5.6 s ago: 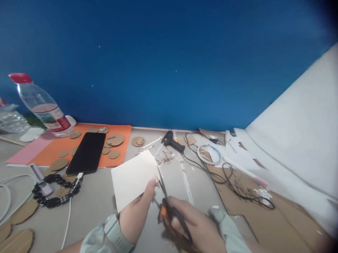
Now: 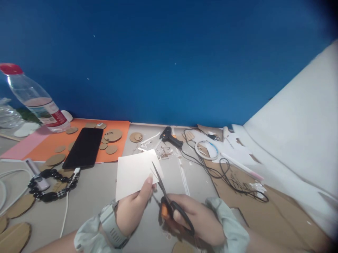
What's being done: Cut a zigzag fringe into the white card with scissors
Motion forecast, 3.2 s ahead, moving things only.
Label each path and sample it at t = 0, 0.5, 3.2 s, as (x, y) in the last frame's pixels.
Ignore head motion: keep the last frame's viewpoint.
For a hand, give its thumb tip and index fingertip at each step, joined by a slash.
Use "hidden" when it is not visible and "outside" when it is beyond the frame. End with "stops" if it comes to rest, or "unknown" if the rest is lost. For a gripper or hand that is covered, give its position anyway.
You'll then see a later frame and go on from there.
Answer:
left hand: (150, 177)/(153, 188) (150, 177)/(154, 191) (152, 177)/(153, 180)
right hand: (174, 209)/(167, 223) (171, 210)/(169, 223) (168, 210)/(160, 217)

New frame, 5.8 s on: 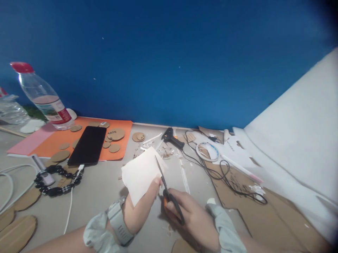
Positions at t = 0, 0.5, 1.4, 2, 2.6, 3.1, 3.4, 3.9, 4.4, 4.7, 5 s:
right hand: (164, 200)/(173, 213) (166, 200)/(174, 212) (170, 209)/(169, 221) (176, 207)/(169, 221) (180, 208)/(164, 218) (180, 209)/(168, 220) (176, 208)/(167, 220) (176, 208)/(168, 219) (174, 207)/(167, 218) (176, 207)/(165, 219) (173, 207)/(166, 219)

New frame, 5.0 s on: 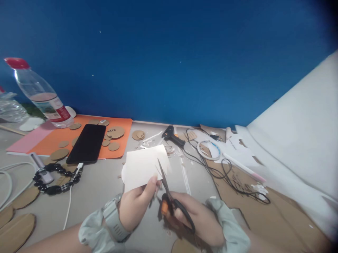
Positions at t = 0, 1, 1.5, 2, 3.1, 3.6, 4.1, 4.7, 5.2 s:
left hand: (154, 176)/(158, 193) (153, 175)/(157, 192) (152, 174)/(156, 190) (152, 171)/(154, 181) unknown
right hand: (173, 207)/(166, 218) (168, 203)/(173, 216) (166, 202)/(175, 215) (169, 204)/(172, 215) (170, 204)/(162, 211) (169, 204)/(165, 213) (165, 200)/(172, 213) stops

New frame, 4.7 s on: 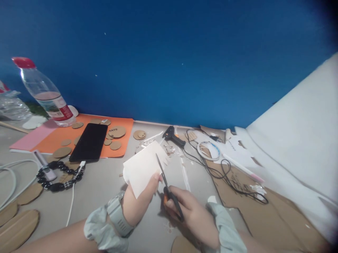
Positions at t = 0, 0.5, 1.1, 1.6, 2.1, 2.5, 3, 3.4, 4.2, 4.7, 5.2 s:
white card: (145, 167) (148, 162) stops
left hand: (156, 176)/(159, 181) (154, 173)/(158, 180) (154, 173)/(157, 180) (155, 174)/(157, 188) (155, 174)/(158, 187) (157, 175)/(158, 189) (157, 175)/(159, 186) (156, 174)/(158, 183) (154, 174)/(157, 180) (154, 172)/(157, 183) (152, 168)/(155, 179)
right hand: (164, 198)/(174, 210) (164, 196)/(174, 210) (173, 206)/(169, 217) (174, 206)/(170, 215) (173, 206)/(170, 215) (173, 207)/(170, 216) (173, 207)/(171, 216) (174, 205)/(171, 215) (170, 205)/(174, 215) (168, 202)/(174, 213) (167, 201)/(175, 213)

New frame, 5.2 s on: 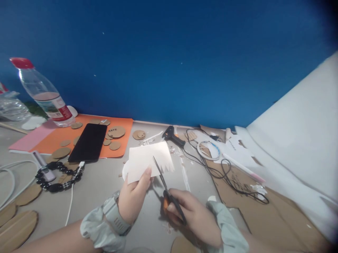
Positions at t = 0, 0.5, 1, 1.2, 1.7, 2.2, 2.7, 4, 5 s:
left hand: (151, 167)/(154, 178) (153, 168)/(153, 165) (154, 171)/(157, 168) (154, 171)/(155, 165) (157, 173)/(159, 168) (156, 172)/(159, 168) (157, 173)/(160, 168) stops
right hand: (166, 201)/(174, 213) (167, 206)/(162, 213) (172, 202)/(163, 209) (170, 204)/(163, 212) (169, 202)/(163, 211) (169, 201)/(162, 210) (167, 202)/(164, 211) (166, 201)/(169, 212) (162, 197)/(172, 209)

